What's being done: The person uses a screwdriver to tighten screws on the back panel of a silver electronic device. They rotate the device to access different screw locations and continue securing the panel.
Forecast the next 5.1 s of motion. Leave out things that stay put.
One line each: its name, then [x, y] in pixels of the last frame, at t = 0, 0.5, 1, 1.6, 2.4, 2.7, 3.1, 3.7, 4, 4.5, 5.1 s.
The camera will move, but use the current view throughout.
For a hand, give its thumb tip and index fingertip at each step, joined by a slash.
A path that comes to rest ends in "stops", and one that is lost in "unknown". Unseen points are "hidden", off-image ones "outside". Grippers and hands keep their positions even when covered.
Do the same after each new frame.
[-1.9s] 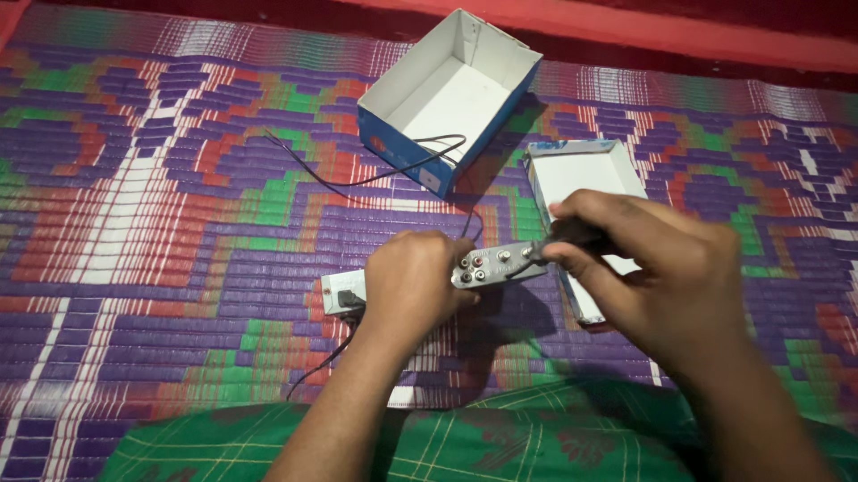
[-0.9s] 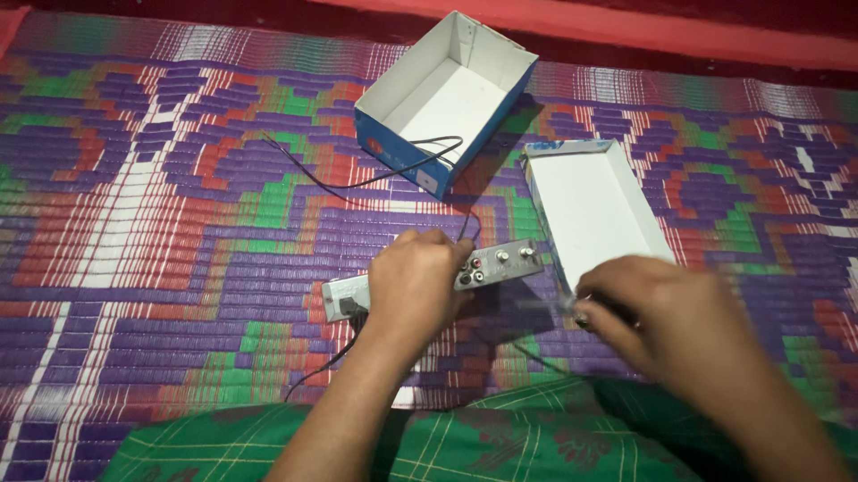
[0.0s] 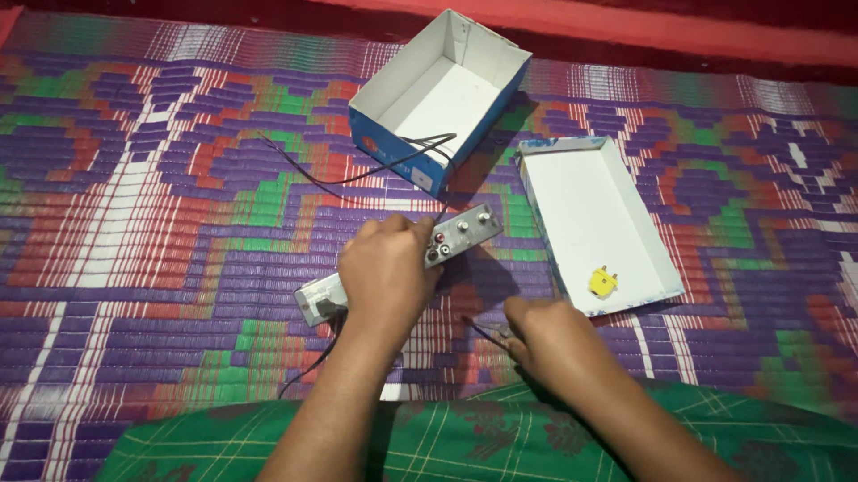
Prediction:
screwdriver: [507, 340] [518, 317] [546, 283] [535, 289] [514, 291] [514, 289] [515, 287] [500, 287] [501, 288] [508, 287] [541, 302]
left hand: [430, 266]/[431, 219] [436, 279]/[426, 230] [421, 276]/[423, 248] [417, 274]/[424, 250] [421, 283]/[428, 260] [418, 282]/[427, 258] [426, 288]/[428, 259] [420, 279]/[426, 261] [423, 289]/[426, 264] [421, 289]/[426, 262] [418, 277]/[423, 256]
right hand: [505, 342]/[520, 324] [509, 332]/[508, 293] [556, 302]/[552, 272] [542, 309]/[543, 282] [520, 311]/[540, 312] [517, 299]/[539, 308] [521, 292]/[531, 299] [530, 335]/[519, 293] [535, 328]/[533, 309] [511, 290]/[514, 294] [540, 314]/[537, 294]

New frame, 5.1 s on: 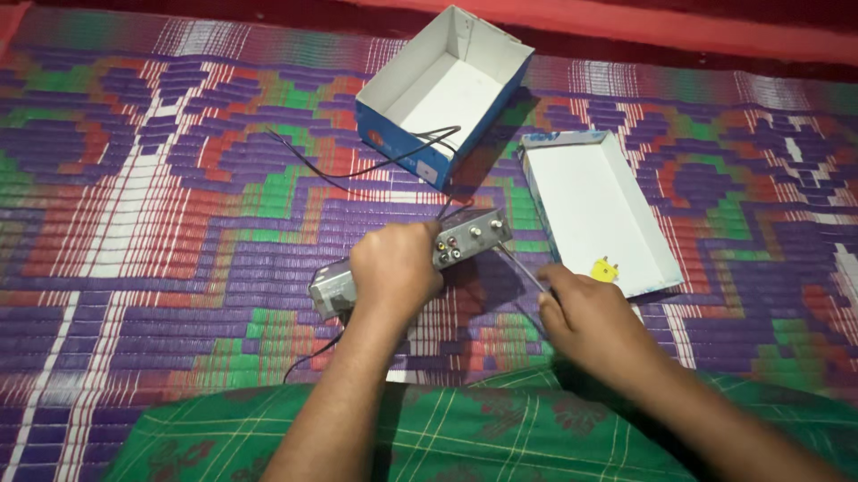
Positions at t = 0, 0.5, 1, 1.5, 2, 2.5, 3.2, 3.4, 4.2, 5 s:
screwdriver: [543, 288] [508, 266] [503, 265] [498, 262] [495, 265] [505, 275] [512, 272] [507, 273] [502, 270] [504, 260]
right hand: [542, 299]/[539, 280] [531, 306]/[513, 262] [540, 310]/[514, 261] [537, 311]/[510, 256] [521, 311]/[511, 279] [515, 288]/[507, 293] [540, 315]/[520, 270] [544, 315]/[516, 269] [534, 310]/[522, 272] [545, 286]/[514, 256]

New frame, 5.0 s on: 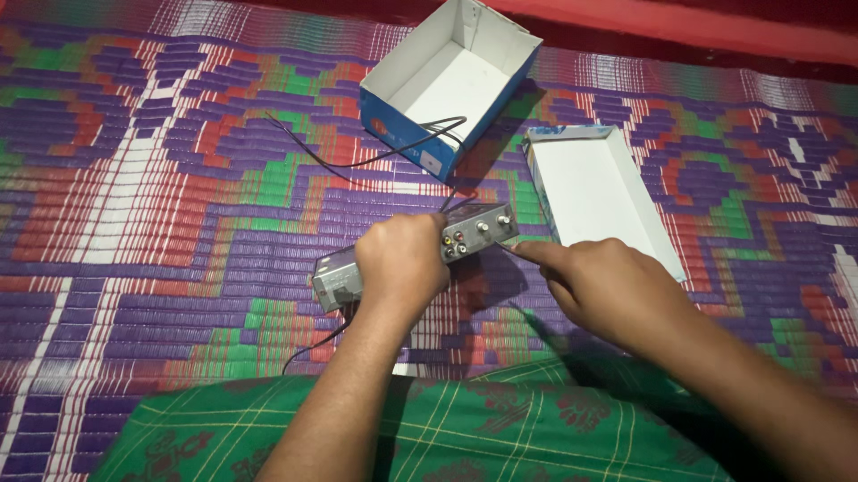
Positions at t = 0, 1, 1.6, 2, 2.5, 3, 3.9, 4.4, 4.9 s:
silver electronic device: [414, 256] [416, 258] [416, 254] [415, 254] [418, 256] [408, 252] [418, 239] [428, 250] [448, 242]
screwdriver: [511, 250] [499, 248] [501, 248] [501, 248] [509, 250] [519, 271] [521, 269] [516, 265] [484, 273]
left hand: [428, 257]/[435, 235] [431, 256]/[436, 237] [431, 254]/[437, 238] [433, 254]/[439, 235] [433, 255]/[442, 236] [419, 249]/[432, 220] [380, 273]/[369, 224] [379, 301]/[378, 254] [399, 295]/[387, 255]
right hand: [552, 277]/[521, 247] [534, 264]/[512, 251] [547, 263]/[506, 247] [528, 265]/[503, 246] [525, 261]/[499, 246] [522, 278]/[503, 258] [511, 278]/[498, 247] [508, 279]/[499, 249] [455, 286]/[456, 241]

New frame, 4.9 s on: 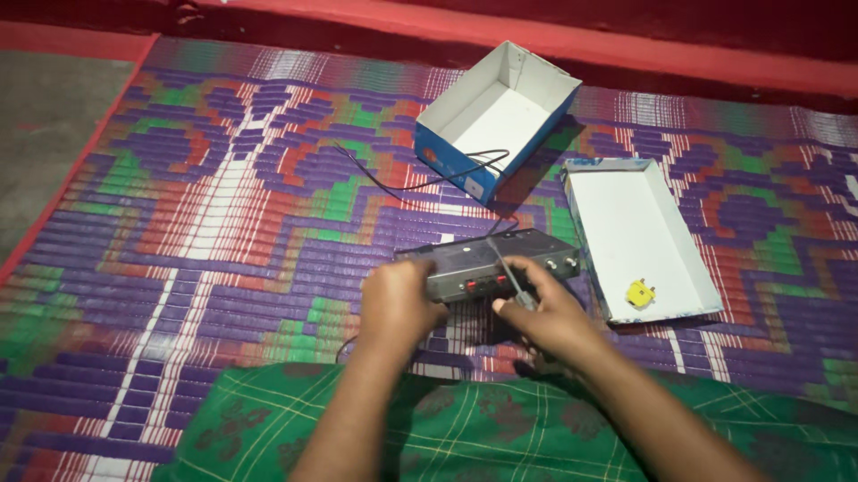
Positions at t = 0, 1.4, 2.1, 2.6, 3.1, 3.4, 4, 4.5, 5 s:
screwdriver: [521, 295] [536, 311] [508, 311] [499, 321] [519, 338] [515, 336] [515, 339] [514, 338] [503, 337]
left hand: [441, 311]/[432, 274] [428, 270]/[418, 261] [425, 273]/[427, 263] [440, 264]/[420, 262] [435, 261]/[446, 262] [422, 254]/[444, 249] [418, 255]/[444, 248] [421, 254]/[445, 250] [445, 254]/[452, 256]
right hand: [493, 306]/[496, 264] [522, 321]/[513, 282] [545, 345]/[513, 303] [537, 364]/[509, 318] [505, 348]/[510, 334] [510, 347]/[501, 325] [511, 351]/[508, 322] [511, 346]/[510, 324] [500, 349]/[490, 350]

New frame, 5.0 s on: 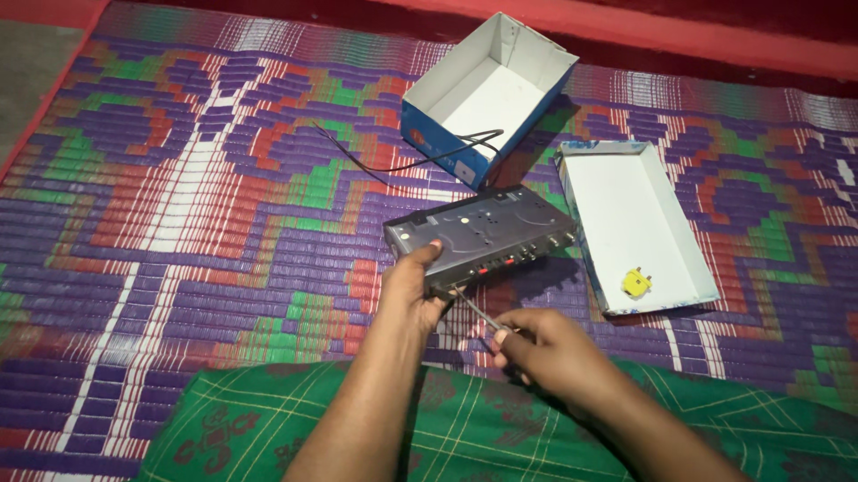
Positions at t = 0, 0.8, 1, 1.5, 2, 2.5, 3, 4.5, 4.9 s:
screwdriver: [499, 328] [481, 329] [479, 327] [480, 320] [486, 328] [505, 333] [524, 327] [499, 322] [481, 317]
right hand: [495, 340]/[485, 341] [481, 342]/[485, 341] [487, 351]/[490, 337] [503, 355]/[498, 335] [488, 332]/[486, 350] [505, 316]/[486, 330] [506, 337]/[512, 318] [507, 355]/[498, 320] [509, 364]/[496, 325]

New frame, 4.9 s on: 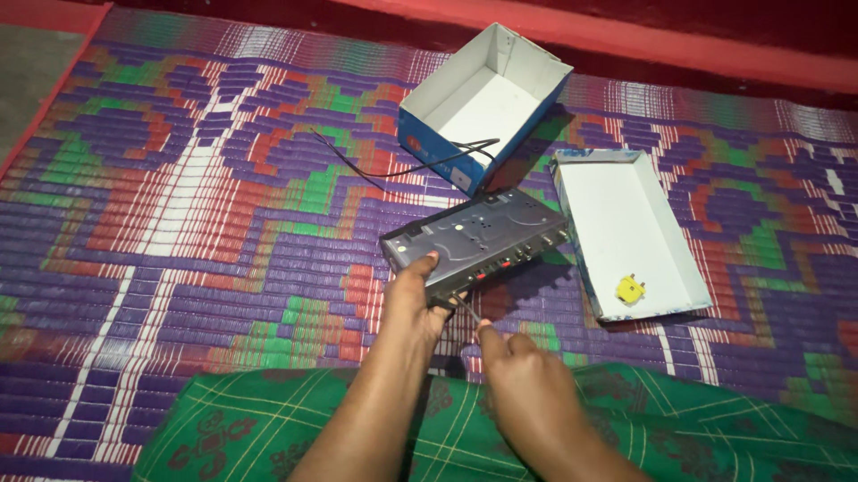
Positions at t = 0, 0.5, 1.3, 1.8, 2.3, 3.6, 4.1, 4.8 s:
screwdriver: [477, 321] [486, 339] [502, 312] [487, 317] [485, 317] [488, 340] [511, 330] [493, 310]
right hand: [505, 368]/[492, 330] [496, 338]/[486, 330] [512, 344]/[511, 311] [498, 355]/[496, 320] [492, 354]/[492, 322] [497, 331]/[471, 333] [502, 341]/[504, 315] [524, 351]/[502, 314]

